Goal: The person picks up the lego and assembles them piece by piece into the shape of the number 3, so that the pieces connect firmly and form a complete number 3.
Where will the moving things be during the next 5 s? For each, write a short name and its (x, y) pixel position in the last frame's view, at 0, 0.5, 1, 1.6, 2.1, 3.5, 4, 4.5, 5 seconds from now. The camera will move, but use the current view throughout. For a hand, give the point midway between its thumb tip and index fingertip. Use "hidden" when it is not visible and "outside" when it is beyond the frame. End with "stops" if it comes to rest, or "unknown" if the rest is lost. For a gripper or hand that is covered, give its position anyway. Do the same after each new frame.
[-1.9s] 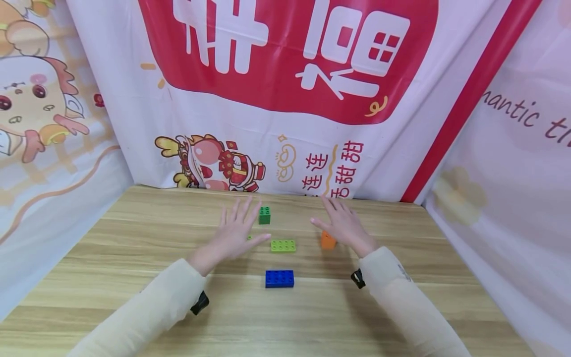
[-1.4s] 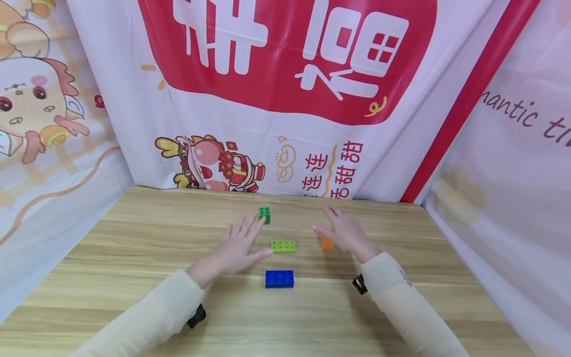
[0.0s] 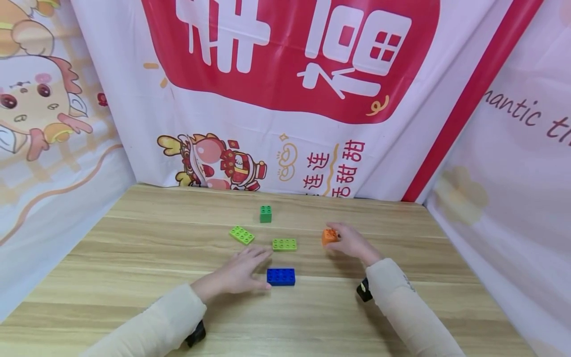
orange square lego brick: (329, 237) (330, 237) (329, 237) (327, 238) (319, 239) (290, 261) (289, 266) stops
right hand: (322, 233) (325, 234) (325, 234) (323, 234) (315, 236) (286, 258) (283, 264) stops

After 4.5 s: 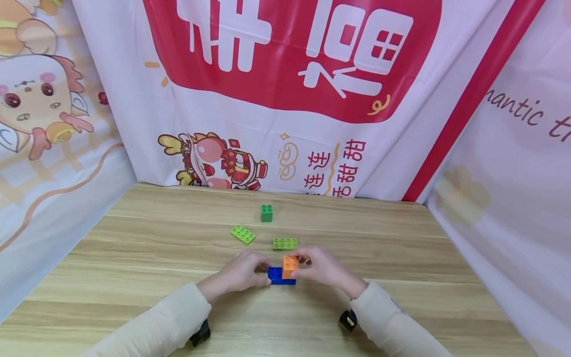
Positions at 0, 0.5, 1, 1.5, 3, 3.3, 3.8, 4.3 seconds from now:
right hand: (283, 265) (283, 266) (284, 268) (283, 267) (290, 234) (289, 236) (286, 242) (287, 243)

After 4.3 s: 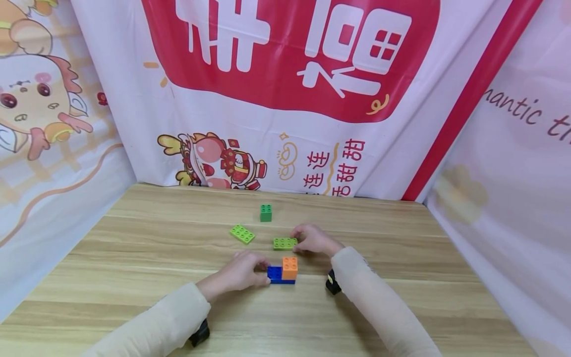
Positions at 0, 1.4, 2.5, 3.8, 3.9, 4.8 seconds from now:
lime green flat lego plate: (285, 243) (289, 249) (282, 261) stops
right hand: (287, 242) (291, 252) (285, 260) stops

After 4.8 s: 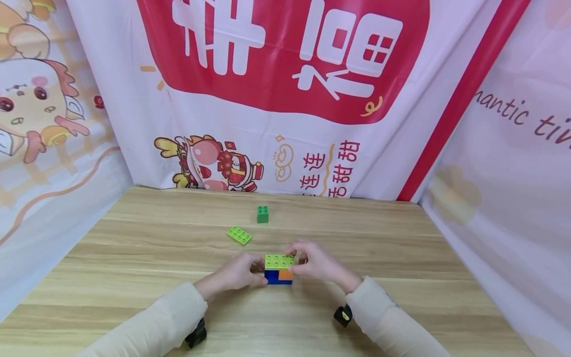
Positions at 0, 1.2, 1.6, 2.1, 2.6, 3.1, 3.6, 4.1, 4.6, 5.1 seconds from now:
left hand: (264, 276) (263, 268) (256, 247) (255, 216) (254, 205) (250, 206) (256, 208) (257, 211) (258, 209) (262, 207)

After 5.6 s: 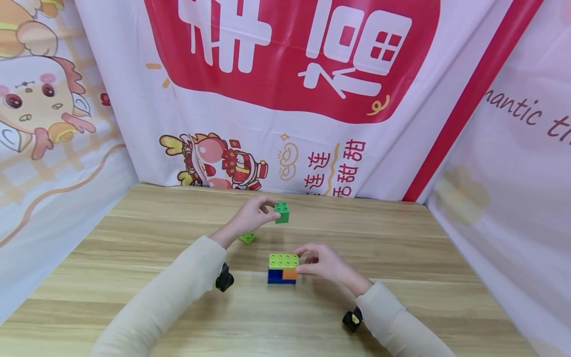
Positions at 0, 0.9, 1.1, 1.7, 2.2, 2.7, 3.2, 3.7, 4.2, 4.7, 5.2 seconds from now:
dark green square lego brick: (281, 212) (290, 236) (291, 242) (293, 252) stops
left hand: (275, 208) (283, 232) (285, 237) (288, 247) (288, 249) (289, 252) (289, 253) (290, 253) (289, 254) (288, 245) (269, 224)

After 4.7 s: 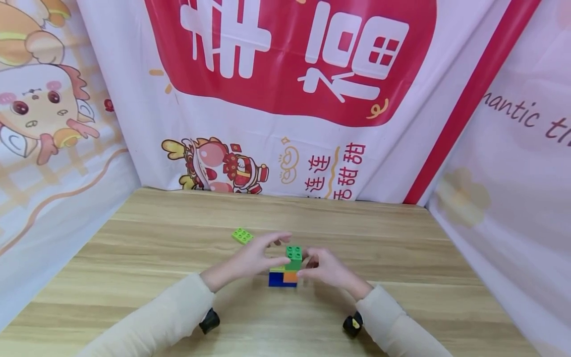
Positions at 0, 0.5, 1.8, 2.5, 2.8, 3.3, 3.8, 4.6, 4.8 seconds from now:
left hand: (288, 247) (269, 227) (244, 222) (243, 233) (242, 235) (243, 235) (246, 231) stops

